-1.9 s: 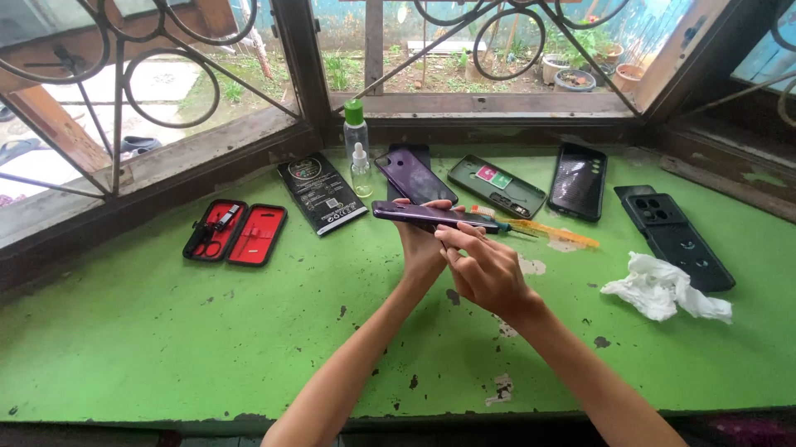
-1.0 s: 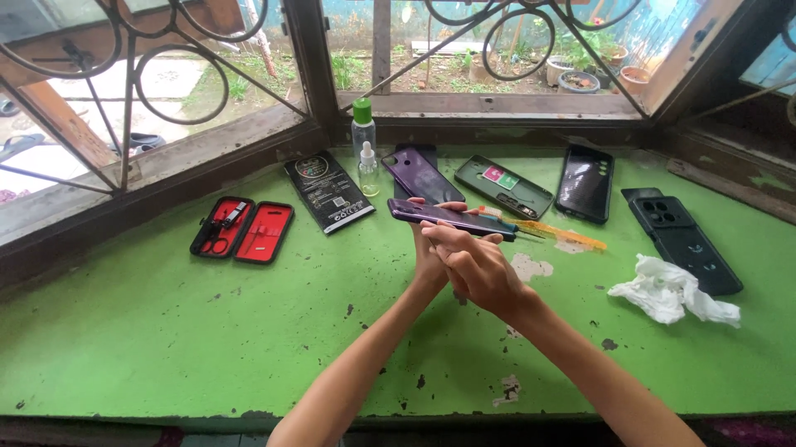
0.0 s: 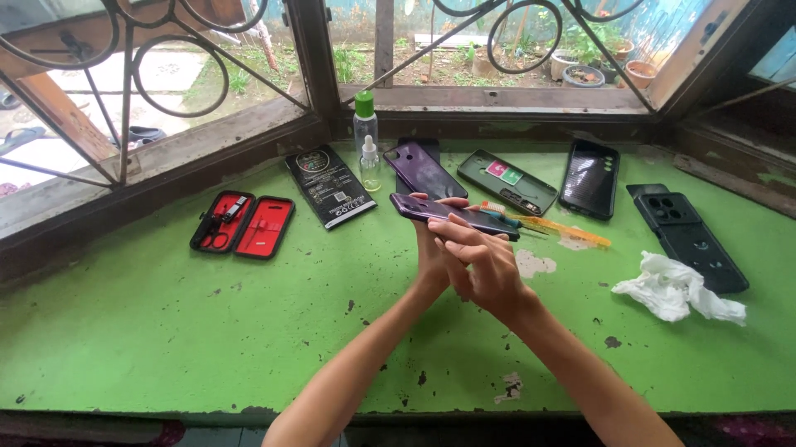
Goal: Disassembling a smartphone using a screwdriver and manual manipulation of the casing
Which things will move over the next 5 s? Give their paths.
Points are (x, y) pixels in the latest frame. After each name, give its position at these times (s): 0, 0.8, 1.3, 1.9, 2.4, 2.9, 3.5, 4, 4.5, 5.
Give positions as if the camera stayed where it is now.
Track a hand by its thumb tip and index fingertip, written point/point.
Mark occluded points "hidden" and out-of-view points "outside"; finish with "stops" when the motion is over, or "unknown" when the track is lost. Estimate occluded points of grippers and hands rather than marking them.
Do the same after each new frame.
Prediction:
smartphone body with white battery label: (450, 216) (449, 219) (443, 219) (431, 213) (430, 211) (419, 197) (436, 207) (439, 214) (441, 216) (446, 221)
purple phone back cover with black inside: (450, 212) (449, 217) (443, 217) (431, 212) (430, 210) (419, 195) (436, 203) (439, 211) (441, 214) (447, 220)
left hand: (439, 205)/(452, 192) (435, 219)/(428, 199) (416, 229)/(459, 211) (456, 223)/(437, 199) (461, 224)/(405, 199) (459, 197)/(410, 187) (470, 234)/(436, 181) (468, 256)/(438, 185) (473, 260)/(444, 190) (477, 260)/(444, 194)
right hand: (434, 242)/(442, 246) (431, 238)/(442, 244) (429, 245)/(430, 247) (418, 239)/(431, 250) (436, 242)/(449, 258) (504, 212)/(498, 213) (474, 244)/(473, 217) (481, 261)/(469, 225) (485, 260)/(471, 228) (492, 261)/(472, 233)

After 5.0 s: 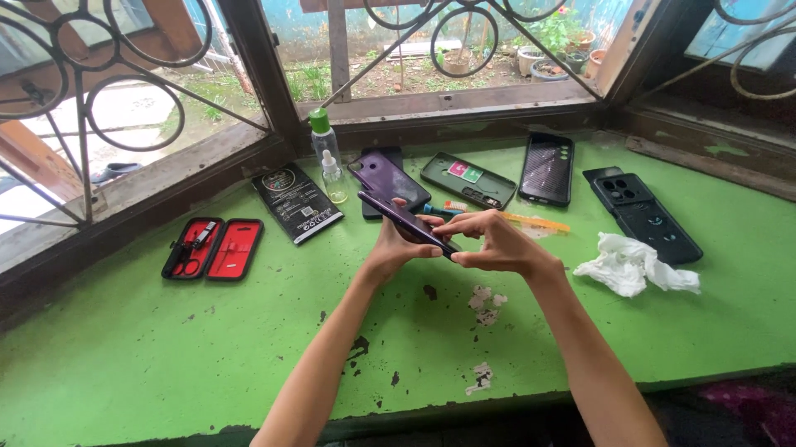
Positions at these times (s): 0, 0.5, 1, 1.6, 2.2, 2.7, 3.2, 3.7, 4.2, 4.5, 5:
smartphone body with white battery label: (408, 225) (406, 225) (407, 224) (412, 227) (413, 229) (411, 229) (409, 227) (410, 226) (411, 226) (412, 226) (430, 236)
purple phone back cover with black inside: (408, 223) (406, 224) (406, 223) (412, 226) (413, 228) (411, 227) (409, 226) (410, 225) (411, 224) (412, 225) (430, 234)
left hand: (442, 259)/(406, 199) (426, 260)/(416, 202) (421, 252)/(424, 204) (428, 254)/(428, 207) (410, 252)/(428, 208) (412, 250)/(421, 209) (411, 246)/(419, 210) (411, 239)/(420, 216) (415, 241)/(423, 212) (419, 249)/(426, 212) (464, 270)/(430, 198)
right hand: (452, 258)/(432, 234) (443, 271)/(425, 229) (439, 270)/(434, 244) (450, 267)/(445, 243) (453, 270)/(442, 250) (462, 263)/(448, 247) (454, 260)/(447, 249) (457, 248)/(450, 245) (452, 257)/(452, 250) (454, 265)/(450, 252) (451, 258)/(443, 229)

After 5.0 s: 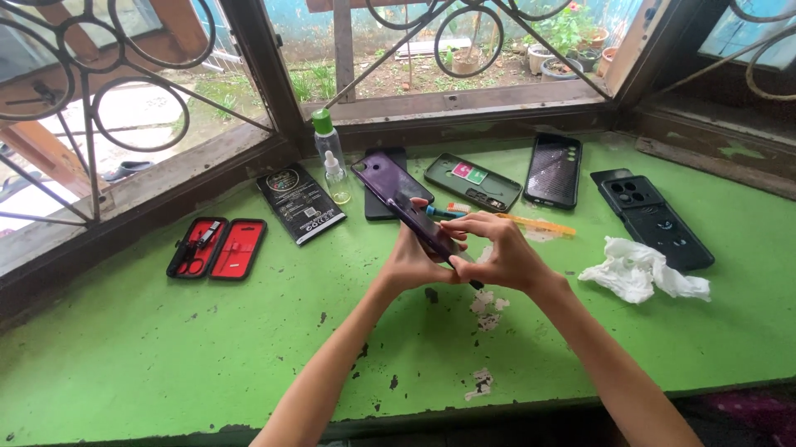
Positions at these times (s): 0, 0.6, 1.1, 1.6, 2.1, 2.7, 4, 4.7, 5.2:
smartphone body with white battery label: (430, 238) (423, 227) (423, 227) (421, 226) (425, 223) (405, 215) (408, 224) (409, 219) (407, 210)
purple phone back cover with black inside: (430, 236) (423, 225) (423, 226) (420, 225) (425, 222) (405, 214) (408, 220) (409, 215) (407, 206)
left hand: (464, 273)/(431, 199) (457, 255)/(416, 199) (465, 258)/(418, 201) (476, 264)/(416, 205) (473, 266)/(421, 214) (471, 257)/(425, 213) (448, 249)/(398, 198) (424, 228)/(396, 187) (376, 208)/(416, 191)
right hand: (451, 261)/(443, 231) (442, 253)/(420, 220) (438, 246)/(425, 224) (417, 231)/(403, 214) (418, 229)/(397, 208) (402, 223)/(389, 208) (436, 265)/(428, 210) (444, 255)/(444, 207) (429, 244)/(448, 206)

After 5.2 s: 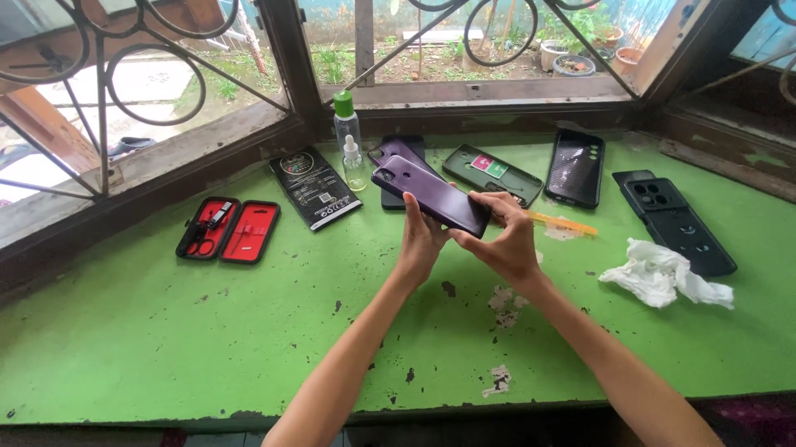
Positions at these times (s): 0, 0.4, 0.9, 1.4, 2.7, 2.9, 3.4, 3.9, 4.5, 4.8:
smartphone body with white battery label: (430, 199) (422, 203) (433, 225) (435, 253) (429, 260) (430, 259) (431, 256) (436, 247) (448, 235) (451, 239)
purple phone back cover with black inside: (430, 195) (422, 203) (433, 225) (435, 253) (429, 260) (430, 259) (431, 256) (436, 247) (448, 235) (451, 239)
left hand: (400, 194)/(438, 180) (384, 199)/(432, 187) (420, 190)/(455, 218) (439, 216)/(459, 244) (432, 222)/(447, 239) (426, 224)/(439, 241) (433, 215)/(442, 231) (439, 223)/(454, 242) (445, 203)/(473, 219) (458, 197)/(478, 213)
right hand: (451, 235)/(472, 196) (425, 260)/(459, 203) (469, 235)/(454, 205) (471, 268)/(434, 232) (483, 257)/(443, 219) (484, 255)/(445, 221) (489, 253)/(458, 202) (484, 233)/(472, 203) (485, 197)/(489, 195) (477, 212)/(494, 204)

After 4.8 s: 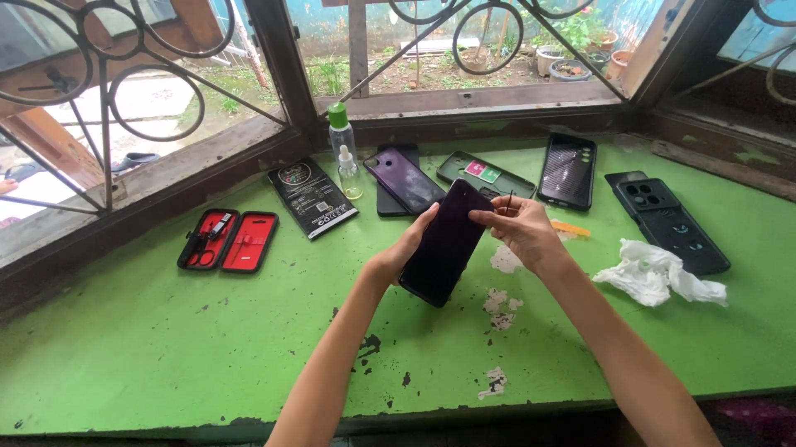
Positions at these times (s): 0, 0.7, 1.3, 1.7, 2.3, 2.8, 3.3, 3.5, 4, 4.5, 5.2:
smartphone body with white battery label: (445, 243) (445, 246) (442, 243) (439, 243) (442, 238) (424, 215) (412, 212) (413, 213) (419, 212) (410, 204) (405, 195)
purple phone back cover with black inside: (445, 243) (445, 246) (442, 243) (439, 243) (442, 238) (424, 215) (412, 212) (413, 213) (424, 206) (491, 163) (472, 218)
left hand: (449, 202)/(470, 217) (434, 214)/(449, 214) (454, 216)/(475, 232) (444, 207)/(467, 234) (427, 200)/(461, 221) (395, 196)/(436, 192) (377, 192)/(430, 205) (384, 205)/(438, 200) (391, 197)/(432, 199) (392, 201)/(412, 190) (410, 196)/(402, 184)
right hand: (471, 216)/(487, 208) (473, 229)/(495, 213) (467, 222)/(488, 210) (473, 214)/(485, 207) (468, 203)/(481, 197) (430, 252)/(456, 205) (419, 270)/(451, 206) (425, 262)/(449, 208) (435, 249)/(449, 212) (491, 203)/(500, 191) (484, 238)/(491, 205)

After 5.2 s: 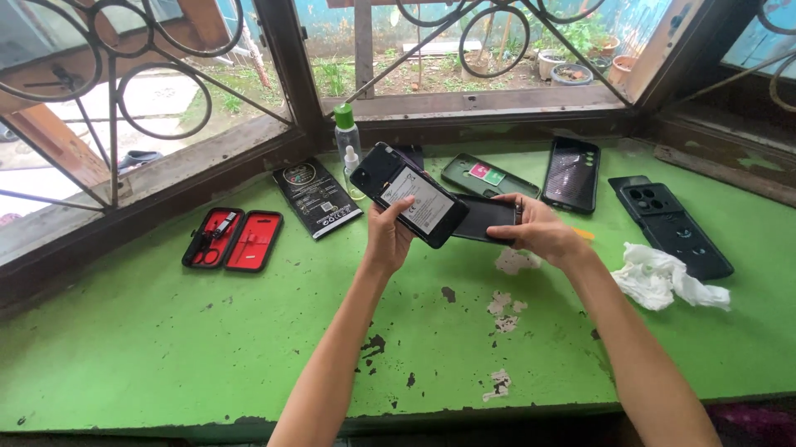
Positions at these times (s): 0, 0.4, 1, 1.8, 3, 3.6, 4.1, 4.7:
smartphone body with white battery label: (409, 195) (407, 192) (406, 193) (407, 196) (406, 197) (418, 198) (433, 201) (405, 200)
purple phone back cover with black inside: (475, 219) (475, 223) (452, 247) (447, 257) stops
thin black metal pry tool: (515, 215) (514, 217) (501, 234) (481, 213) (478, 228) hidden hidden (490, 234)
left hand: (414, 195)/(406, 184) (412, 192)/(404, 183) (411, 193)/(403, 186) (411, 196)/(405, 190) (409, 197)/(403, 193) (417, 197)/(410, 192) (414, 199)/(420, 197) (392, 190)/(392, 182)
right hand: (487, 238)/(494, 205) (489, 247)/(490, 209) (475, 269)/(471, 227) (475, 226)/(473, 219) (485, 235)/(481, 231) (467, 219)/(464, 203) (485, 203)/(480, 191) (526, 186)/(520, 185)

